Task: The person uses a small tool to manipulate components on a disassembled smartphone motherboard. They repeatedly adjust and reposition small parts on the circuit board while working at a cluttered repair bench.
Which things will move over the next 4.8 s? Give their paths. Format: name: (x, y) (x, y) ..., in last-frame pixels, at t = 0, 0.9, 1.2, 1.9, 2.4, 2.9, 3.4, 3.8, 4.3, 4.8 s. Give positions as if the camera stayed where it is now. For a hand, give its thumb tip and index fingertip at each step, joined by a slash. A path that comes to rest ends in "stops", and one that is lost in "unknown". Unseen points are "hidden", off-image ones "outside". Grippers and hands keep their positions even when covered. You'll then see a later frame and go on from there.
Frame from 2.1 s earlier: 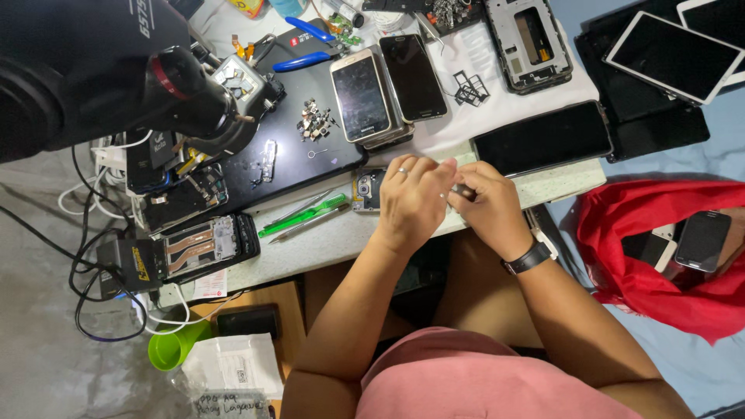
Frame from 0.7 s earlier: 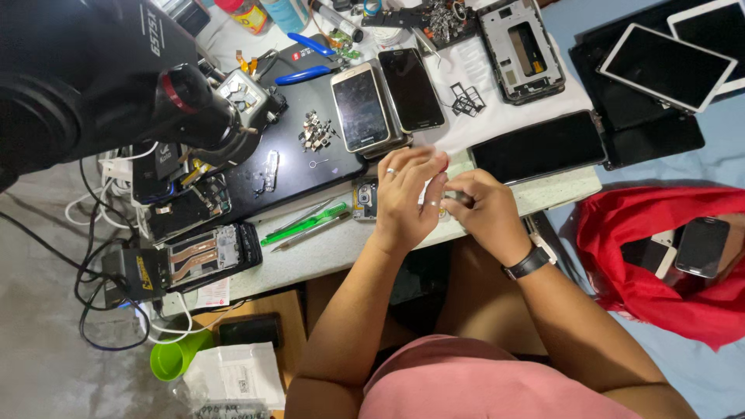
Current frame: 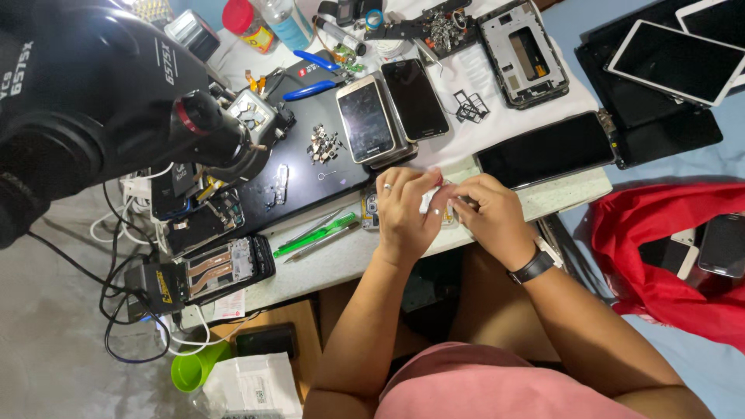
small red-capped precision screwdriver: (441, 186) (448, 189) (449, 188) (440, 184) (417, 184) (423, 190) (430, 190) (415, 187) (406, 181) (425, 180)
left hand: (450, 187)/(437, 170) (449, 184)/(443, 171) (444, 189)/(448, 170) (442, 189)/(433, 167) (424, 182)/(403, 165) (428, 191)/(417, 179) (429, 191)/(423, 172) (416, 184)/(395, 167) (402, 180)/(386, 164) (420, 183)/(414, 166)
right hand: (452, 201)/(452, 194) (450, 199)/(449, 194) (449, 200)/(448, 194) (451, 200)/(449, 191) (449, 200)/(449, 195) (452, 195)/(457, 189) (444, 208)/(451, 195) (445, 194)/(453, 193) (452, 195)/(451, 180) (438, 220)/(445, 179)

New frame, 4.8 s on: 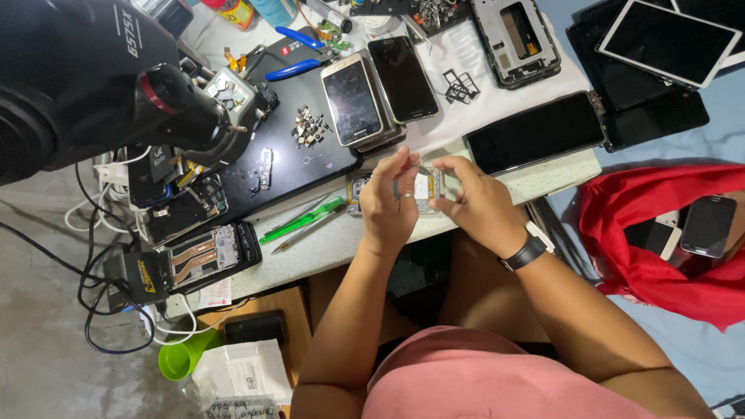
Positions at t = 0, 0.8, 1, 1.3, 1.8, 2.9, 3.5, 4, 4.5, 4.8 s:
small red-capped precision screwdriver: (417, 164) (427, 167) (434, 170) (423, 165) (429, 167) (429, 161) (433, 164) (436, 164) (429, 159) (426, 160)
left hand: (412, 167)/(405, 149) (417, 171)/(421, 145) (425, 176)/(428, 155) (428, 165)/(420, 149) (436, 162)/(426, 149) (432, 161)/(425, 142) (443, 167)/(432, 148) (440, 166)/(433, 147) (430, 163)/(423, 145) (424, 165)/(417, 147)
right hand: (431, 205)/(437, 163) (432, 206)/(436, 173) (432, 206)/(436, 173) (432, 204)/(435, 170) (434, 194)/(437, 173) (438, 185)/(439, 169) (439, 185)/(439, 169) (438, 188)/(438, 168) stops

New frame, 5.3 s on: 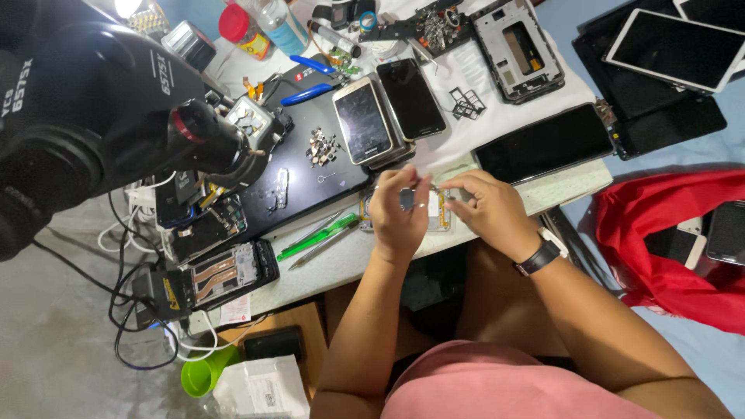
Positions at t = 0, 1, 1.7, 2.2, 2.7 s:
small red-capped precision screwdriver: (425, 184) (427, 185) (431, 184) (409, 184) (417, 190)
left hand: (429, 179)/(409, 166) (430, 180)/(413, 167) (437, 180)/(420, 164) (415, 184)/(390, 171) (424, 192)/(408, 180)

